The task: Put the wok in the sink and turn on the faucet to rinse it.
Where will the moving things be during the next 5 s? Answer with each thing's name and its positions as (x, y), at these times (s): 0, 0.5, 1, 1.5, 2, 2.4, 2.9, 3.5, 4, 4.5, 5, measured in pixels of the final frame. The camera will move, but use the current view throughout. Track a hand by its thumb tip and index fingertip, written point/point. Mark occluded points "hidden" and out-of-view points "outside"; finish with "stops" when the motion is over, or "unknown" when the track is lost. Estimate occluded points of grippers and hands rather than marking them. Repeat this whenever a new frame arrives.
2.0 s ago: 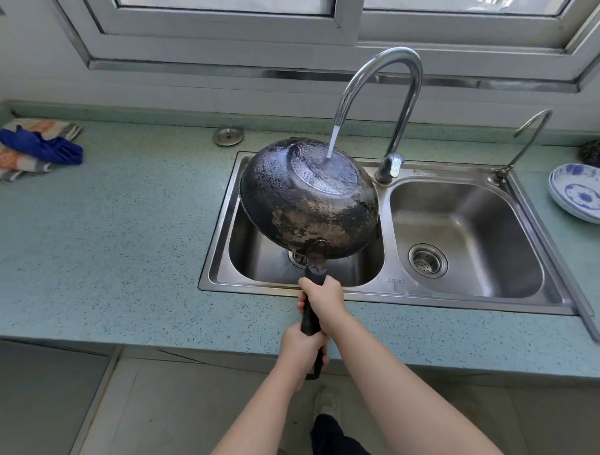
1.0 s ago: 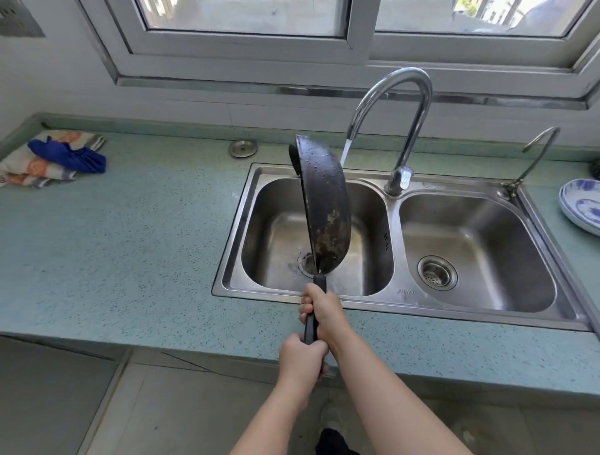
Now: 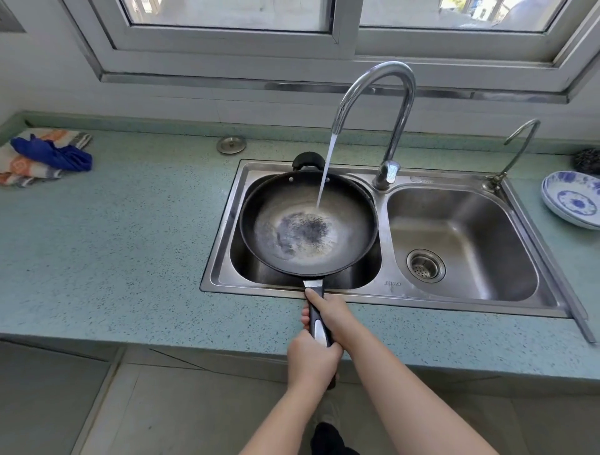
black wok: (308, 223) (310, 215) (308, 215) (302, 209) (300, 196) (301, 193) (283, 192) (294, 199) (294, 201) (311, 196) (314, 190)
left hand: (335, 341)/(329, 344) (335, 330)/(329, 331) (330, 338)/(328, 333) (321, 336)/(321, 338) (320, 340)/(319, 337) (315, 331)/(317, 335) (298, 328)/(299, 334) (303, 348)/(299, 348) (297, 339)/(294, 346) (308, 327)/(306, 334) (311, 315)/(310, 321)
right hand: (304, 290)/(306, 305) (304, 280)/(307, 295) (297, 291)/(299, 297) (294, 295)/(298, 296) (291, 287)/(304, 289) (289, 284)/(295, 288) (273, 288)/(279, 287) (270, 297)/(279, 295) (267, 295)/(279, 295) (280, 283)/(285, 289) (286, 275)/(290, 278)

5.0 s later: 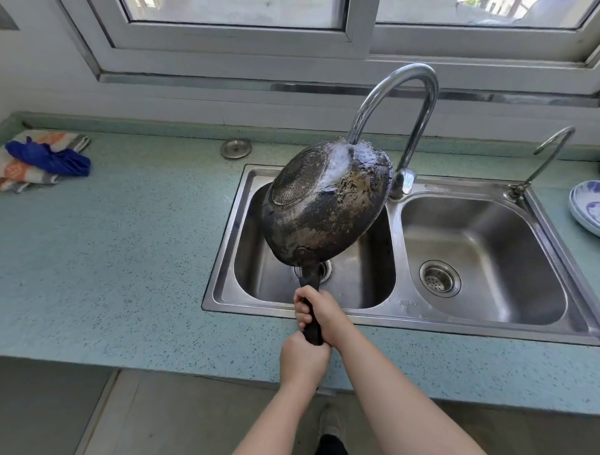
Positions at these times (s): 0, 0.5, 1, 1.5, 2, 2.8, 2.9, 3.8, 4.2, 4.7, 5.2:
black wok: (325, 204) (326, 210) (318, 216) (299, 210) (324, 212) (321, 232) (321, 233) (321, 238) stops
left hand: (322, 340)/(321, 348) (331, 355)/(327, 360) (335, 378)/(332, 384) (342, 388)/(340, 386) (363, 365)/(365, 369) (325, 368)/(325, 375) (325, 366)/(322, 374) (318, 363)/(302, 350) (316, 359)/(305, 332) (358, 304)/(345, 280) (404, 236)/(383, 226)
right hand: (294, 295)/(299, 301) (299, 308)/(305, 316) (302, 321)/(309, 328) (304, 319)/(311, 330) (324, 303)/(333, 317) (302, 322)/(315, 330) (300, 323)/(314, 333) (324, 332)/(331, 331) (347, 362)/(360, 338) (394, 295)/(404, 273) (416, 235)/(421, 219)

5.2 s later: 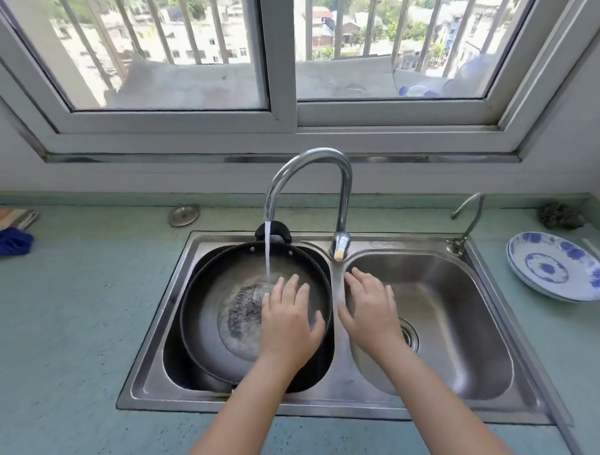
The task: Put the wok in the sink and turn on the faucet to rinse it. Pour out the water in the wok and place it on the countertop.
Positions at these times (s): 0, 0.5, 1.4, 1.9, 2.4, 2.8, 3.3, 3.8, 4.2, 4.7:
left hand: (318, 318)/(305, 303) (318, 289)/(305, 279) (316, 292)/(305, 283) (315, 297)/(306, 286) (312, 301)/(303, 290) (305, 311)/(295, 298) (283, 351)/(272, 332) (237, 443)/(228, 402) outside/(214, 451) outside
right hand: (339, 311)/(347, 290) (328, 276)/(335, 247) (331, 281)/(334, 267) (333, 279)/(334, 263) (330, 287)/(332, 263) (328, 284)/(333, 273) (320, 330)/(327, 313) (277, 413)/(288, 377) outside/(255, 442) (219, 454)/(239, 438)

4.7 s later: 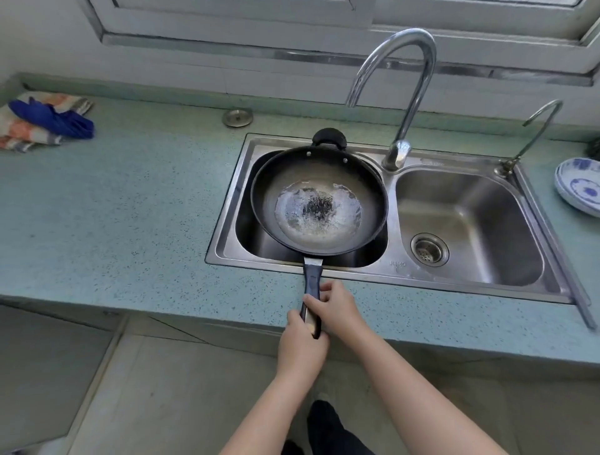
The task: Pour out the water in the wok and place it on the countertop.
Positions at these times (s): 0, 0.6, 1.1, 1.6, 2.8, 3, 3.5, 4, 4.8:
black wok: (319, 202) (320, 201) (319, 206) (329, 202) (327, 192) (326, 191) (325, 187) (327, 179) (337, 175)
left hand: (323, 331)/(309, 319) (322, 322)/(321, 323) (308, 331)/(306, 329) (324, 334)/(324, 332) (304, 335)/(304, 329) (302, 337)/(296, 328) (303, 339)/(304, 329) (308, 336)/(307, 328) (318, 342)/(314, 337)
right hand: (302, 295)/(314, 289) (296, 288)/(298, 292) (287, 274)/(294, 282) (298, 280)/(313, 286) (291, 282)/(293, 285) (288, 270)/(293, 276) (293, 277)/(297, 275) (299, 273)/(298, 273) (310, 273)/(308, 275)

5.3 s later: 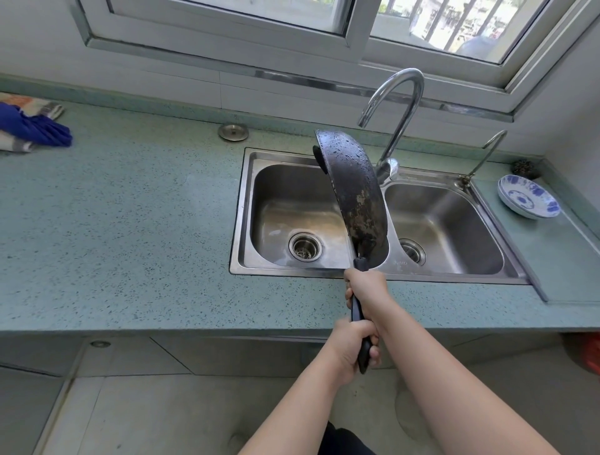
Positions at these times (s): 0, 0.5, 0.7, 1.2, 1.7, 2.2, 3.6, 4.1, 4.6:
black wok: (354, 193) (356, 187) (354, 191) (337, 186) (327, 175) (298, 168) (225, 183) (99, 183) (64, 156)
left hand: (377, 340)/(373, 335) (376, 338)/(372, 331) (376, 343)/(372, 334) (371, 333)/(367, 329) (365, 331)/(360, 325) (310, 323)/(309, 323) (216, 322)/(212, 323) (74, 327)/(79, 326) (54, 293)/(54, 292)
right hand: (346, 279)/(349, 278) (345, 277)/(348, 278) (344, 281)/(347, 282) (335, 277)/(339, 275) (325, 271)/(330, 270) (280, 262)/(292, 262) (192, 275)/(199, 282) (69, 277)/(72, 284) (39, 250)/(43, 254)

